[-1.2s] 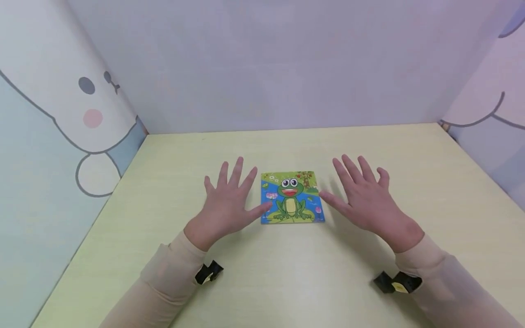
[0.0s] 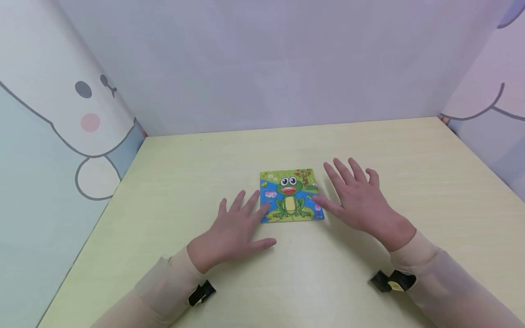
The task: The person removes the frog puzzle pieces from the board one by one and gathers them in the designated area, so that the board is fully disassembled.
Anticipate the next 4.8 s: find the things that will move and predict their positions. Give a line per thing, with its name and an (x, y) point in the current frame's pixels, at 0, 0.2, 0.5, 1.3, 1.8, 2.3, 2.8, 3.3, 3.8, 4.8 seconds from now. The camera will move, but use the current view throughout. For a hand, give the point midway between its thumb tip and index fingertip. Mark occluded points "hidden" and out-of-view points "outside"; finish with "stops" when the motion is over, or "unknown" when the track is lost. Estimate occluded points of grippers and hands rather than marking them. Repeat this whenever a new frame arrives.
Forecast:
left hand: (272, 225) (274, 233) (275, 239) (276, 240) unknown
right hand: (323, 184) (322, 184) (321, 185) (316, 188) (296, 182) (276, 180) (270, 183) (270, 183) (271, 183) (270, 176)

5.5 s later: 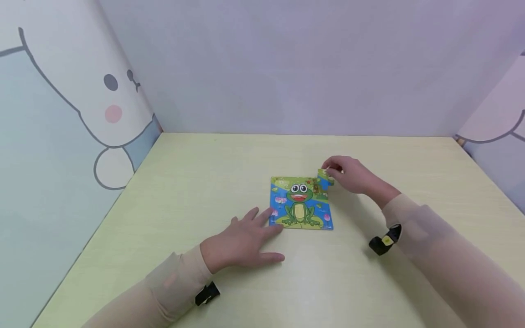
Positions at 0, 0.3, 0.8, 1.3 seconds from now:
green and blue puzzle piece with white flowers: (325, 179) (343, 184) (347, 184) (348, 186)
right hand: (326, 172) (347, 177) (353, 176) (346, 171)

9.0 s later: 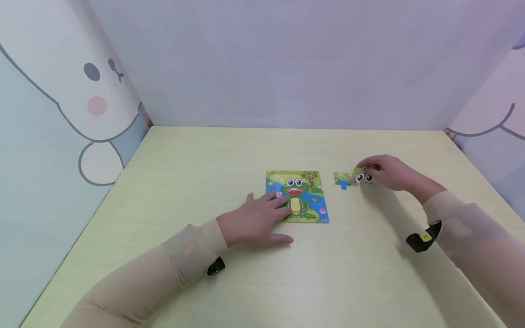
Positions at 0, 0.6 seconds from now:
right hand: (365, 169) (376, 169)

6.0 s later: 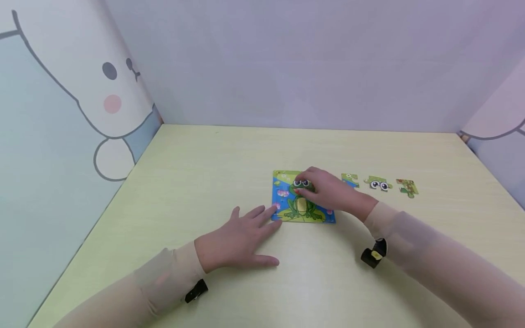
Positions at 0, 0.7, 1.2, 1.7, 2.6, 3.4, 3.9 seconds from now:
right hand: (298, 189) (289, 194) (289, 194) (290, 194) (290, 193) (291, 190) (295, 187)

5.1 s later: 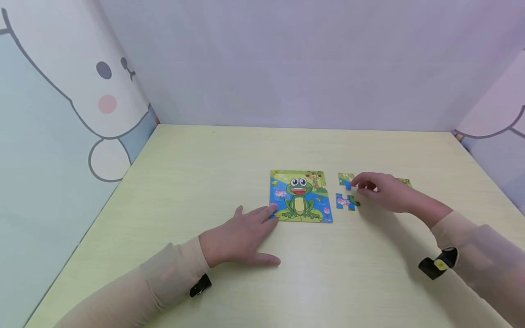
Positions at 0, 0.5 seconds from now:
right hand: (358, 192) (337, 187)

